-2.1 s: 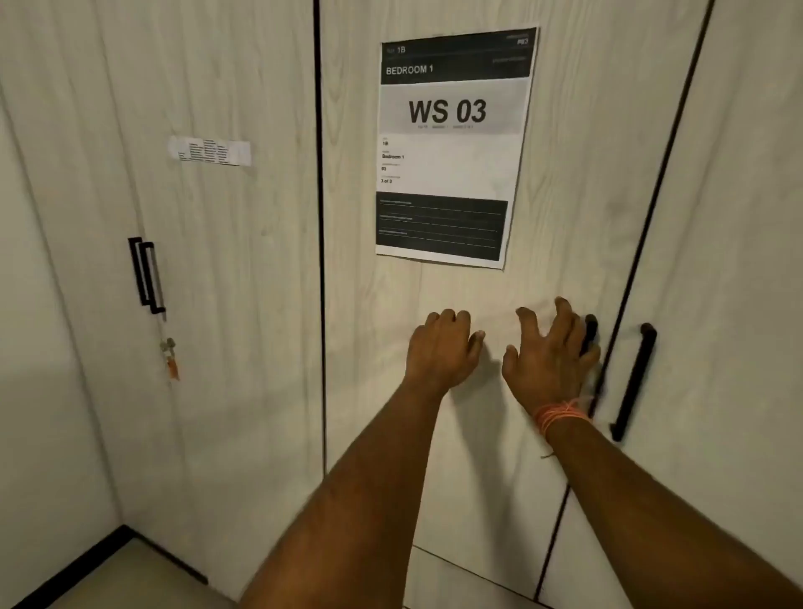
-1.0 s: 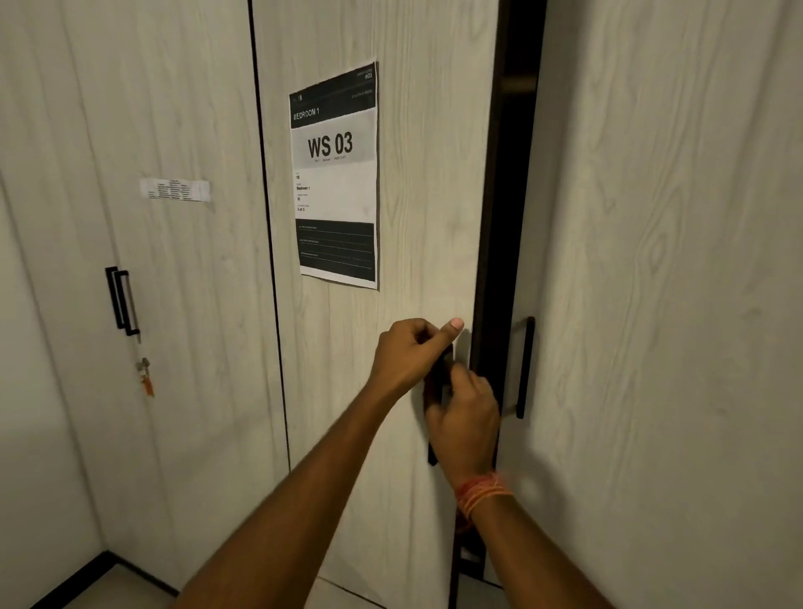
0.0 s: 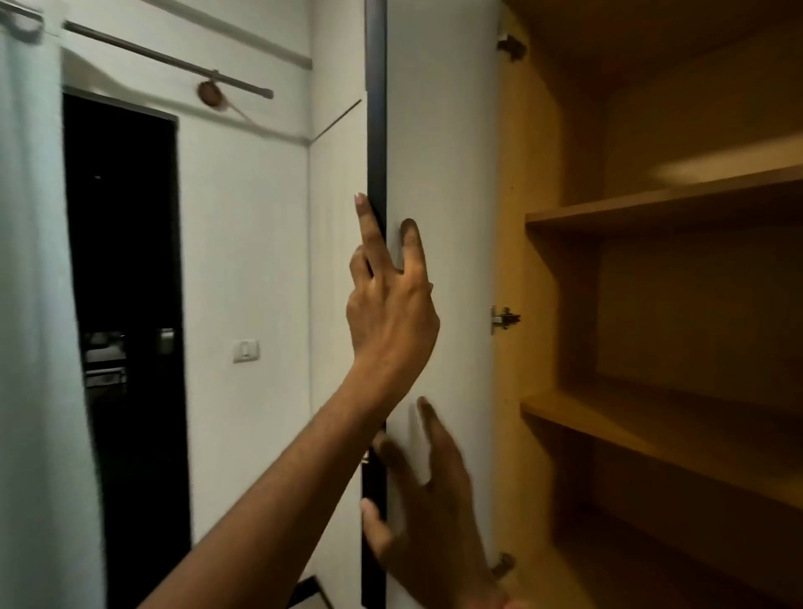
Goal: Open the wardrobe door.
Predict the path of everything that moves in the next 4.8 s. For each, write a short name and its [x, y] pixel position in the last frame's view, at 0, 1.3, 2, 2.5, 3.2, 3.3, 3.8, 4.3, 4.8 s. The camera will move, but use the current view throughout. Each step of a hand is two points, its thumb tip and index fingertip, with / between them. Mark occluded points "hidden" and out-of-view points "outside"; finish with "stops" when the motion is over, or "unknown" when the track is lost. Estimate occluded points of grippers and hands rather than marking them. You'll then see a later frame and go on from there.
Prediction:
light wood wardrobe door with paper sign: [433, 314] [380, 308] [367, 311] [367, 311] hidden hidden hidden hidden hidden
left hand: [418, 291]/[400, 224] [319, 315]/[305, 285] [531, 367]/[515, 333] outside outside outside outside unknown
right hand: [336, 514]/[370, 411] [305, 417]/[331, 366] [524, 430]/[534, 364] outside outside [789, 500]/outside outside unknown

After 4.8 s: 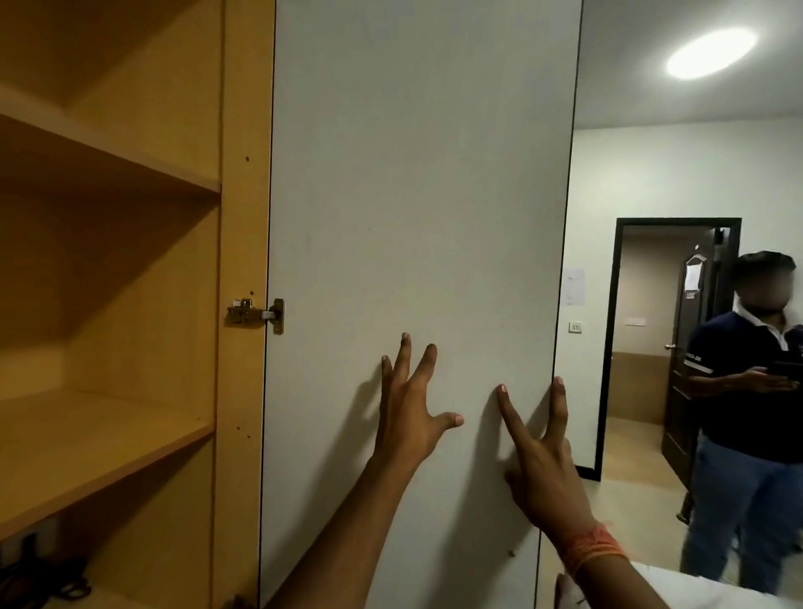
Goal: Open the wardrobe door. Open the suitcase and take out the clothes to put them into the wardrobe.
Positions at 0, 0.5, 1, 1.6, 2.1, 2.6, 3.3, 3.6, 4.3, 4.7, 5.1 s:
plain light wood wardrobe door: [414, 314] [409, 317] [409, 338] [389, 349] [389, 349] [389, 349] hidden hidden hidden hidden hidden
left hand: [460, 412]/[428, 339] [431, 418]/[424, 345] [429, 416]/[424, 348] [429, 446]/[424, 393] [468, 489]/[458, 427] outside/[628, 608] outside unknown
right hand: [509, 477]/[512, 386] [484, 453]/[508, 366] [482, 445]/[501, 363] [483, 458]/[497, 394] [481, 508]/[484, 437] outside unknown

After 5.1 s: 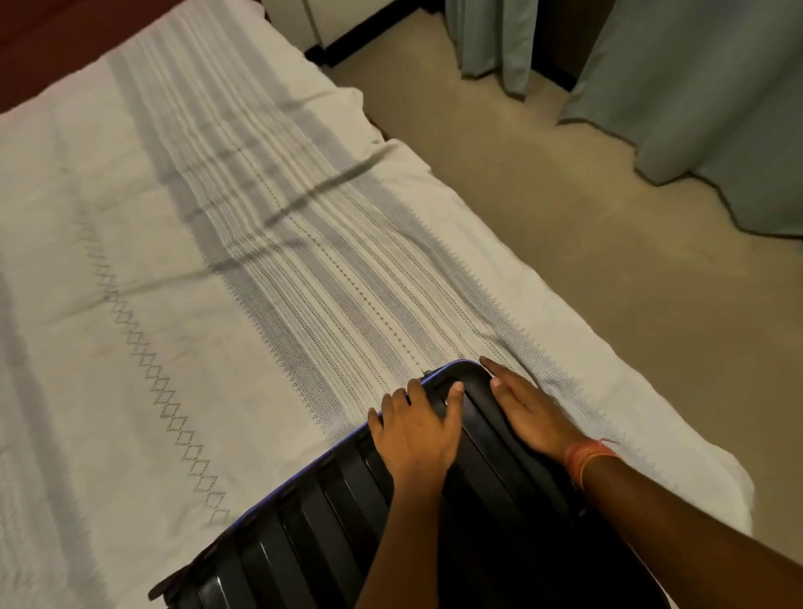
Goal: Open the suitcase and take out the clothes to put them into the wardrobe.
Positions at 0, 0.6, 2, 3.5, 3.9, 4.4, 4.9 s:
left hand: [460, 388]/[413, 383] [448, 372]/[431, 397] [591, 572]/[547, 504] outside outside outside outside
right hand: [493, 379]/[480, 359] [428, 376]/[431, 380] [639, 551]/[627, 546] outside outside outside outside

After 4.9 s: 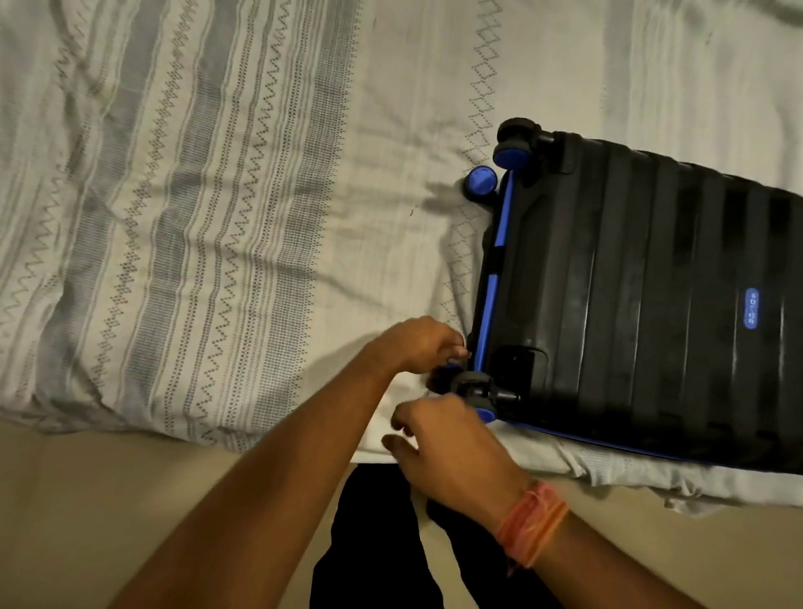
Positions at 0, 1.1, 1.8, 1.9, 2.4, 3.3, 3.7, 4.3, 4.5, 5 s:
black hard-shell suitcase with blue trim: [690, 308] [690, 308] [690, 308] [690, 308] [690, 308] [690, 308] [675, 321] [777, 338] [750, 300] [726, 187]
left hand: [463, 346]/[458, 353] [537, 150]/[535, 153] [589, 143]/[577, 154] [611, 127]/[594, 146] [642, 245]/[606, 225] [584, 430]/[516, 427] [610, 419]/[599, 419] outside outside outside
right hand: [397, 428]/[406, 417] [532, 251]/[533, 204] [573, 146]/[580, 143] [581, 145]/[585, 147] [691, 303]/[707, 258] [763, 461]/outside [800, 453]/[679, 425] outside outside outside

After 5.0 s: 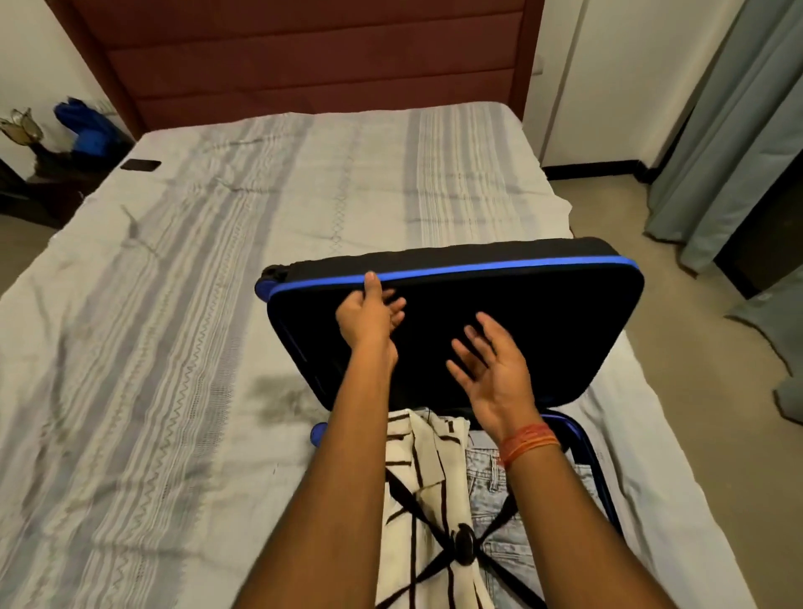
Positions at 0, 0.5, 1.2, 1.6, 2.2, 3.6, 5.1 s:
left hand: [371, 272]/[386, 286] [408, 287]/[415, 302] [395, 433]/[385, 413] [442, 528]/[441, 555] [435, 530]/[438, 538] [305, 572]/[299, 556] [417, 598]/[393, 571]
right hand: [482, 328]/[476, 317] [445, 353]/[452, 334] [450, 428]/[459, 407] [475, 545]/[485, 549] [465, 560]/[475, 577] [654, 536]/[655, 555] [466, 583]/[479, 571]

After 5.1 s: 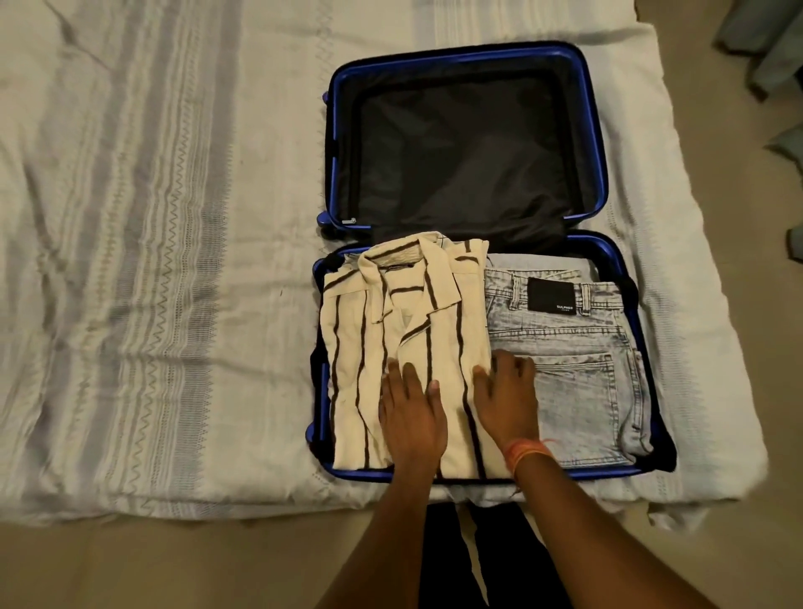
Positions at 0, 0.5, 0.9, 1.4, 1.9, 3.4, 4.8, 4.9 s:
folded cream shirts with dark stripes: [408, 354] [408, 354] [404, 354] [396, 352] [403, 353] [445, 359] hidden hidden
left hand: [431, 382]/[407, 365] [395, 411]/[352, 407] [462, 377]/[436, 370] [427, 387]/[434, 379] [424, 371]/[431, 364] [390, 312]/[348, 278] unknown
right hand: [479, 369]/[491, 361] [464, 416]/[499, 423] [432, 422]/[453, 407] [482, 399]/[494, 375] [426, 345]/[443, 309] [500, 316]/[462, 284] unknown

